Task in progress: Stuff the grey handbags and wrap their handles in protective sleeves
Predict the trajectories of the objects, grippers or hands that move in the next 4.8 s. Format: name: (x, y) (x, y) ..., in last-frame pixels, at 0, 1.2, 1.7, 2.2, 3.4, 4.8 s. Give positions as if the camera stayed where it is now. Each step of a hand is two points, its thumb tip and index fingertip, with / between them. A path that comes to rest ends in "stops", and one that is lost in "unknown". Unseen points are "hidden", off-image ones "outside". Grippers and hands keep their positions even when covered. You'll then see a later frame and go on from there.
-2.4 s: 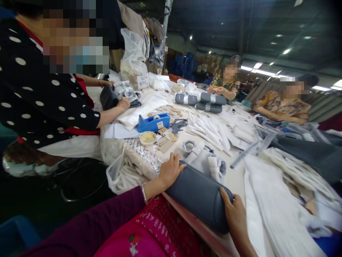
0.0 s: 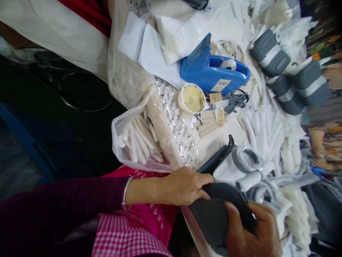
grey handbag with wrapped handles: (219, 213) (223, 222) (219, 212) (221, 214) (223, 216) (213, 206)
left hand: (212, 199)/(213, 190) (259, 180)/(248, 163) (262, 177)/(262, 167) unknown
right hand: (231, 202)/(242, 207) (238, 190)/(240, 189) (248, 191)/(265, 180) (248, 187)/(259, 176) (259, 214)/(259, 204) (276, 202)/(277, 194)

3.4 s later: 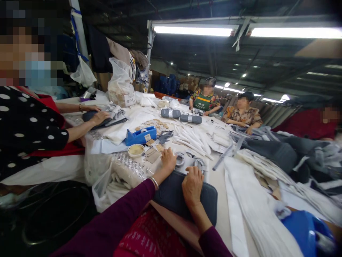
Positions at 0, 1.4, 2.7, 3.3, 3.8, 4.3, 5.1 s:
grey handbag with wrapped handles: (185, 195) (186, 199) (191, 198) (190, 199) (189, 200) (192, 202) (190, 195)
left hand: (177, 156)/(176, 150) (194, 175)/(196, 176) (193, 160)/(193, 162) unknown
right hand: (189, 174)/(185, 169) (204, 164)/(204, 160) (191, 156)/(187, 154) (173, 148)/(168, 145) unknown

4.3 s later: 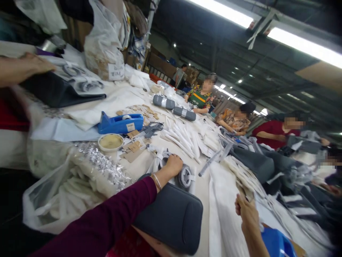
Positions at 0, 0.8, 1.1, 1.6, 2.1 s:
white rolled foam stick: hidden (196, 147) (214, 176) (217, 212) hidden
left hand: (179, 164)/(179, 165) (183, 161)/(186, 161) (191, 187)/(187, 183) (189, 211)/(180, 196) (189, 213)/(182, 197)

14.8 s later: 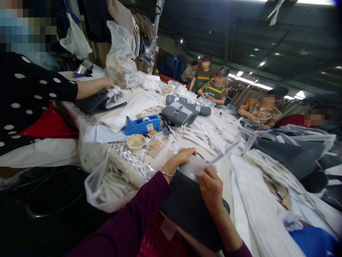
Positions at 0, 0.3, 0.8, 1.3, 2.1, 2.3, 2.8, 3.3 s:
translucent white wrapping strip: (193, 167) (185, 188) (188, 192) (190, 186) stops
small piece of clear tape: (168, 228) (168, 228) (168, 228) (168, 228) (165, 245) (174, 236) (176, 227) (183, 214)
left hand: (191, 158)/(196, 158) (193, 158)/(194, 162) (191, 179)/(200, 184) (175, 214)/(192, 215) (166, 224)/(192, 224) (171, 219)/(194, 215) (180, 211)/(194, 207) (179, 207)/(193, 206)
right hand: (199, 173)/(194, 176) (191, 198)/(183, 196) (191, 205)/(182, 204) (186, 236)/(179, 221) (172, 251)/(167, 251) (181, 243)/(175, 245) (180, 234)/(174, 232) (188, 215)/(184, 218)

